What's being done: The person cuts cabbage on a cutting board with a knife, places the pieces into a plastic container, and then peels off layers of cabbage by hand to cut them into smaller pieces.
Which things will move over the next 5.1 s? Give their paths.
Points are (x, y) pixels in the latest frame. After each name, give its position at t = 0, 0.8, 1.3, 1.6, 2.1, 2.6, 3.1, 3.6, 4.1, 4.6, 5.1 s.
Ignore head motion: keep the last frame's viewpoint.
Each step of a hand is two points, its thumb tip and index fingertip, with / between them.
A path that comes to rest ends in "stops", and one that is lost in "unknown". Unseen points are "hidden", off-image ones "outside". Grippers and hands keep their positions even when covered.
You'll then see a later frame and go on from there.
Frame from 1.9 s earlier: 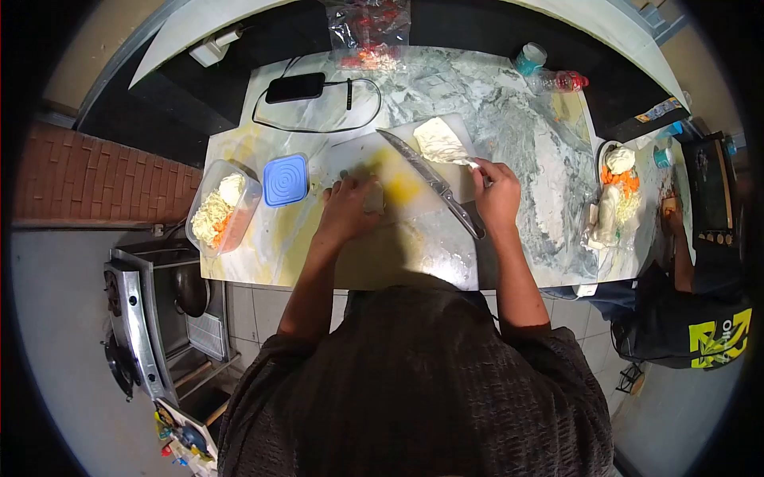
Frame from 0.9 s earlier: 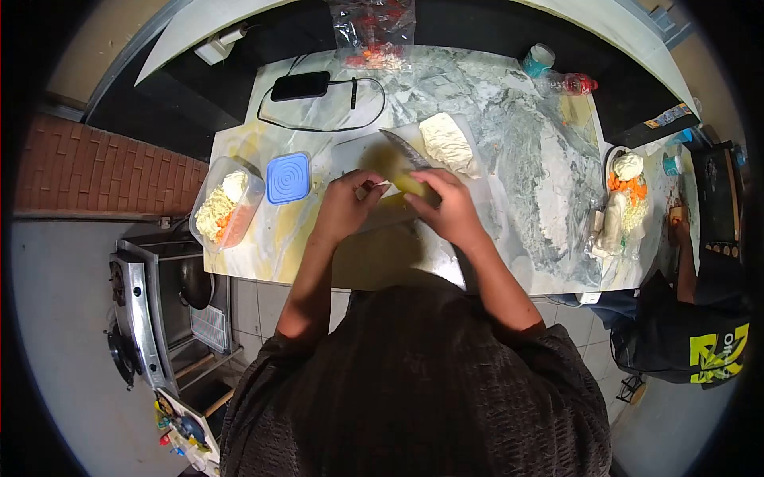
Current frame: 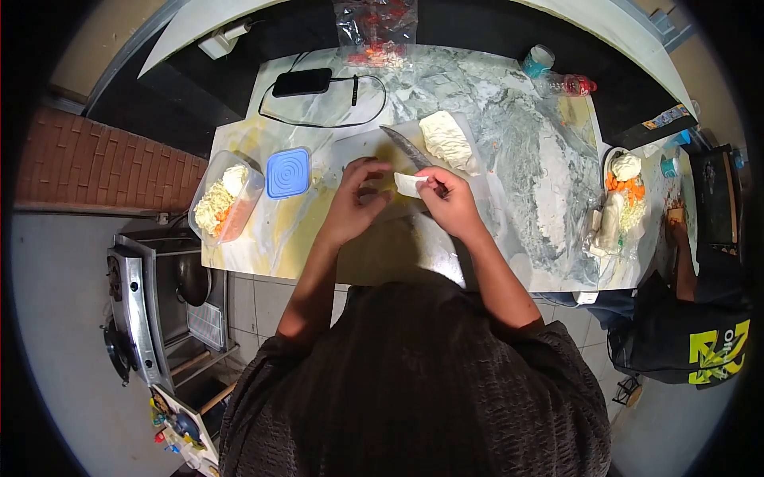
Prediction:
small cabbage leaf piece: (408, 185) (401, 194) (400, 196) (400, 197) (400, 198) (401, 200) (402, 200) (403, 199) (403, 201) stops
left hand: (388, 193)/(386, 171) (389, 198)/(389, 195) (387, 200)/(388, 195) (387, 203)/(390, 197) (384, 212)/(391, 201) (386, 208)/(391, 200) (385, 212)/(394, 203) (394, 206)/(391, 202) (393, 205)/(392, 198) (390, 206)/(393, 200) (385, 219)/(395, 209)
right hand: (418, 185)/(415, 178) (409, 191)/(410, 188) (411, 191)/(411, 188) (413, 196)/(413, 194) (413, 199)/(416, 196) (412, 199)/(410, 196) (415, 208)/(411, 202) (413, 211)/(412, 208) (419, 200)/(414, 197) (418, 208)/(411, 205) (413, 217)/(414, 216)

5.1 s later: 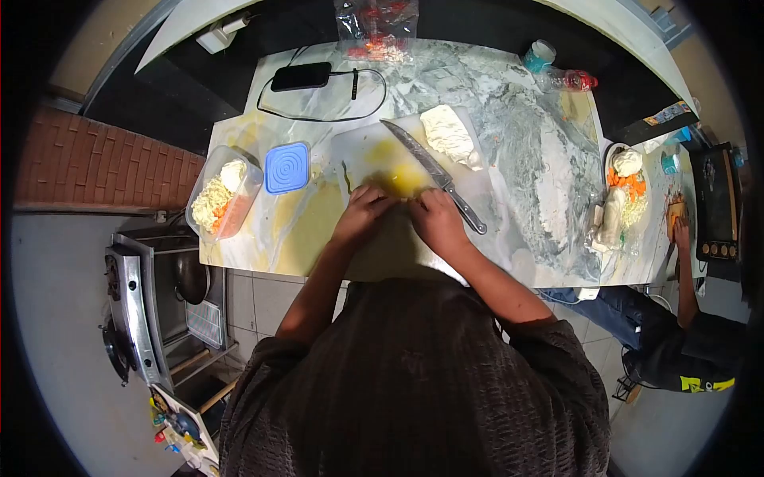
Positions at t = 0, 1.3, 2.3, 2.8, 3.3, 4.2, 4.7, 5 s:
kitchen knife with black handle: (437, 173) (437, 173) (438, 179) (427, 185) stops
small cabbage leaf piece: (402, 200) (414, 202) (413, 182) stops
left hand: (386, 214)/(396, 203) (409, 208)/(409, 204) (406, 195)/(411, 183) (407, 199)/(412, 184) (406, 196)/(410, 183) (407, 196)/(411, 182) (406, 193)/(410, 183) (407, 189)/(412, 181)
right hand: (415, 211)/(415, 210) (424, 207)/(424, 194) (446, 210)/(460, 205) (445, 223)/(456, 228) (440, 223)/(452, 227) (442, 226)/(453, 227) (444, 224)/(454, 227) (447, 231)/(457, 231)

